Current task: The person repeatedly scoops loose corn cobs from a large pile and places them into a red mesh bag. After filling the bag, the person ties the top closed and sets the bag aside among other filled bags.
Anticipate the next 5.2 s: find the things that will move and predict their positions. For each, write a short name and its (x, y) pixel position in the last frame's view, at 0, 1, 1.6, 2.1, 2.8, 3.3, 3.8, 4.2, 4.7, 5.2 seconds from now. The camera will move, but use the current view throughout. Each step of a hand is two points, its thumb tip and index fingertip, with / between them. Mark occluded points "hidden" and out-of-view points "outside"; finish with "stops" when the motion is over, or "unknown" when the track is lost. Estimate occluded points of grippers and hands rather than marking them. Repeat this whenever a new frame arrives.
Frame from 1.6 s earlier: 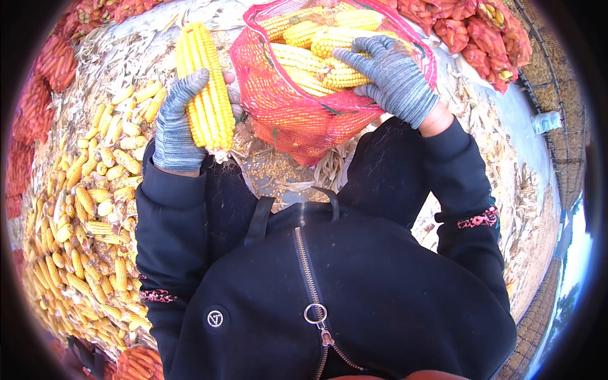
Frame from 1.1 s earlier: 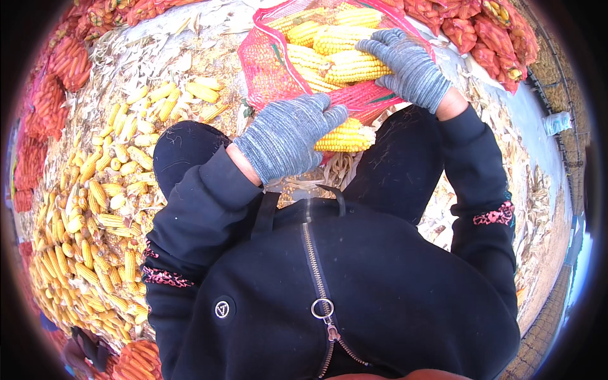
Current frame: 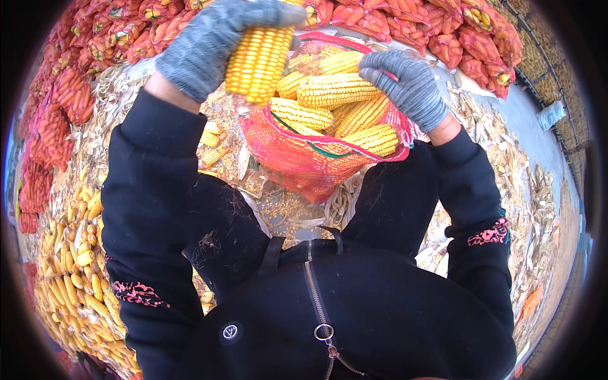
red mesh bag with green drawstring: (321, 128) (315, 122) (317, 115) (316, 117) (316, 115) (299, 117) (299, 128) (295, 124) (295, 128) (293, 131)
long yellow corn cobs: (259, 60) (290, 59) (268, 70) stops
left hand: (289, 20)/(297, 14) (286, 64)/(276, 39) (243, 70)/(231, 67) (208, 52)/(219, 52) (218, 54)/(219, 65) (212, 52)/(217, 57) (205, 54)/(210, 56) (210, 57)/(216, 57) (204, 60)/(213, 58) (226, 55)/(241, 69)
right hand: (364, 89)/(364, 68) (373, 36)/(372, 36) (422, 62)/(408, 67) (410, 72)/(404, 68) (355, 100)/(363, 73) (260, 77)/(257, 79) (222, 64)/(225, 66) (238, 13)/(234, 15) (231, 39)/(224, 43) (227, 25)/(225, 25)

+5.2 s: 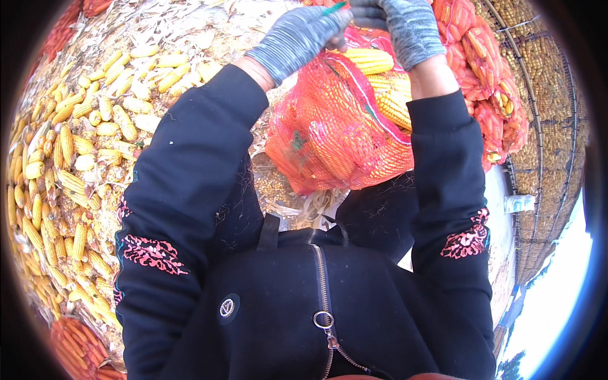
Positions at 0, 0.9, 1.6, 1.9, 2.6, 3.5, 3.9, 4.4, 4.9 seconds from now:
red mesh bag with green drawstring: (340, 123) (349, 122) (358, 124) (351, 124) (351, 124) (351, 124) (351, 124) (344, 118) (360, 132)
long yellow corn cobs: (366, 61) (341, 62) (368, 61) stops
pair of short corn cobs: hidden hidden hidden hidden (190, 287) (189, 282) (183, 259) (176, 102) (408, 122)
left hand: (351, 24)/(345, 43) (353, 7)/(346, 32) (357, 42)/(352, 58) (282, 72)/(262, 45) (159, 267)/(162, 271) (200, 277)/(192, 286) (178, 274)/(170, 278) (196, 165)/(162, 94) (395, 128)/(389, 99)
right hand: outside (349, 74)/(341, 47) (452, 112)/(452, 108) (462, 132)/(472, 122) (436, 147)/(435, 144) (426, 154)/(424, 152) (420, 149)/(419, 147) (397, 150)/(403, 122) (417, 159)/(424, 154)

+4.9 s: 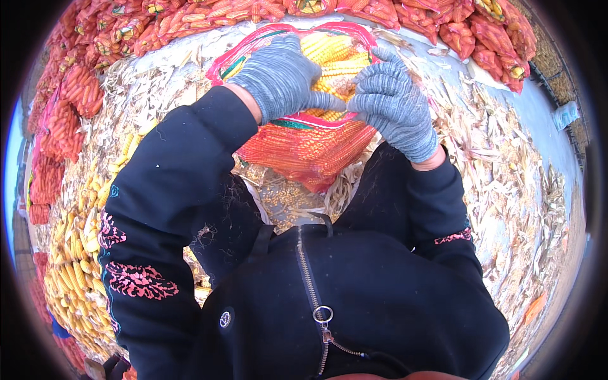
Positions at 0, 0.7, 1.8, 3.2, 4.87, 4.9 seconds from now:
red mesh bag with green drawstring: (304, 119) (300, 110) (300, 104) (336, 98) (301, 115) (301, 115)
pair of short corn cobs: (323, 85) (270, 78) stops
yellow corn cob: hidden hidden hidden hidden (134, 206) (136, 192)
left hand: (324, 97)/(308, 74) (275, 66)/(273, 38) (213, 39)/(217, 35) (236, 28)/(232, 27) (134, 228)/(122, 200) (139, 214)/(124, 182)
right hand: (357, 117)/(353, 108) (353, 120)/(348, 107) (358, 138)/(352, 126) (297, 37)/(301, 28) (386, 45)/(397, 29) (379, 56)/(391, 35)

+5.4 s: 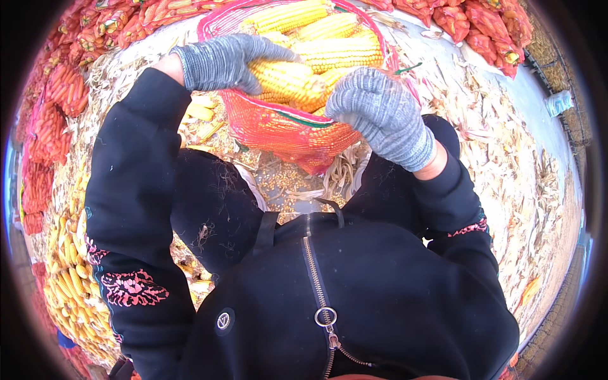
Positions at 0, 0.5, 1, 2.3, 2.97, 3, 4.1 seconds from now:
red mesh bag with green drawstring: (299, 95) (313, 89) (302, 90) (298, 82) (327, 85) (331, 81) (301, 62)
left hand: (259, 91)/(295, 56) (225, 59)/(228, 36) (216, 42)/(224, 48) (252, 24)/(254, 27) outside outside outside
right hand: (336, 116)/(331, 111) (364, 93)/(359, 82) (380, 74)/(397, 84) (391, 71)/(385, 63) outside outside unknown

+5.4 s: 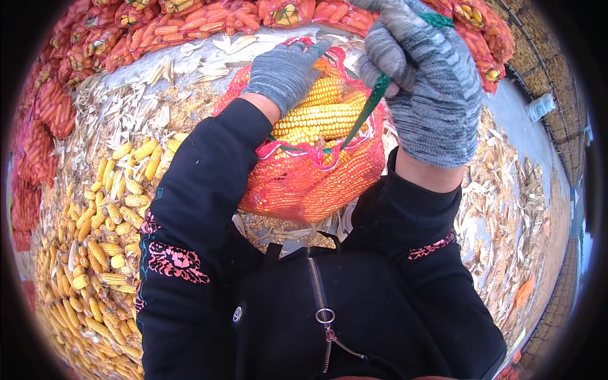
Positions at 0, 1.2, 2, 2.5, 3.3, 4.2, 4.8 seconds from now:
red mesh bag with green drawstring: (309, 142) (310, 167) (298, 159) (302, 165) (287, 154) (291, 155) (292, 158)
left hand: (312, 68)/(317, 43) (357, 55)/(351, 37) (335, 59)/(346, 13) (370, 73)/(392, 39) (277, 103)/(282, 93) (304, 62)/(310, 47) (284, 70)/(297, 57)
right hand: outside (353, 9)/(360, 13) (337, 72)/(328, 69) (281, 95)/(281, 80) (300, 97)/(296, 94) (322, 93)/(320, 82) (355, 86)/(346, 103)

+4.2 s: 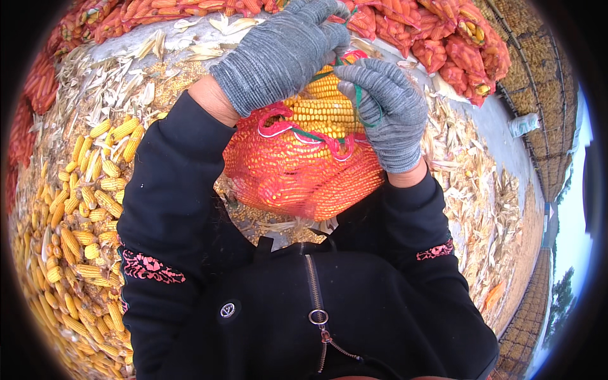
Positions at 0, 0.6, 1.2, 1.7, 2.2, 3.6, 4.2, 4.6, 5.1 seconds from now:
left hand: (332, 52)/(340, 39) (307, 57)/(323, 46) (252, 71)/(275, 66) (320, 57)/(325, 80) (310, 48)/(300, 73) (278, 51)/(296, 61) (310, 104)/(318, 55) (314, 105)/(311, 99) (304, 85)/(310, 68)
right hand: (347, 87)/(349, 76) (393, 89)/(376, 103) (391, 122)/(392, 141) (409, 134)/(405, 156) (411, 143)/(411, 162) (302, 99)/(298, 100) (315, 79)/(304, 87) (333, 92)/(319, 88) (321, 102)/(320, 81)

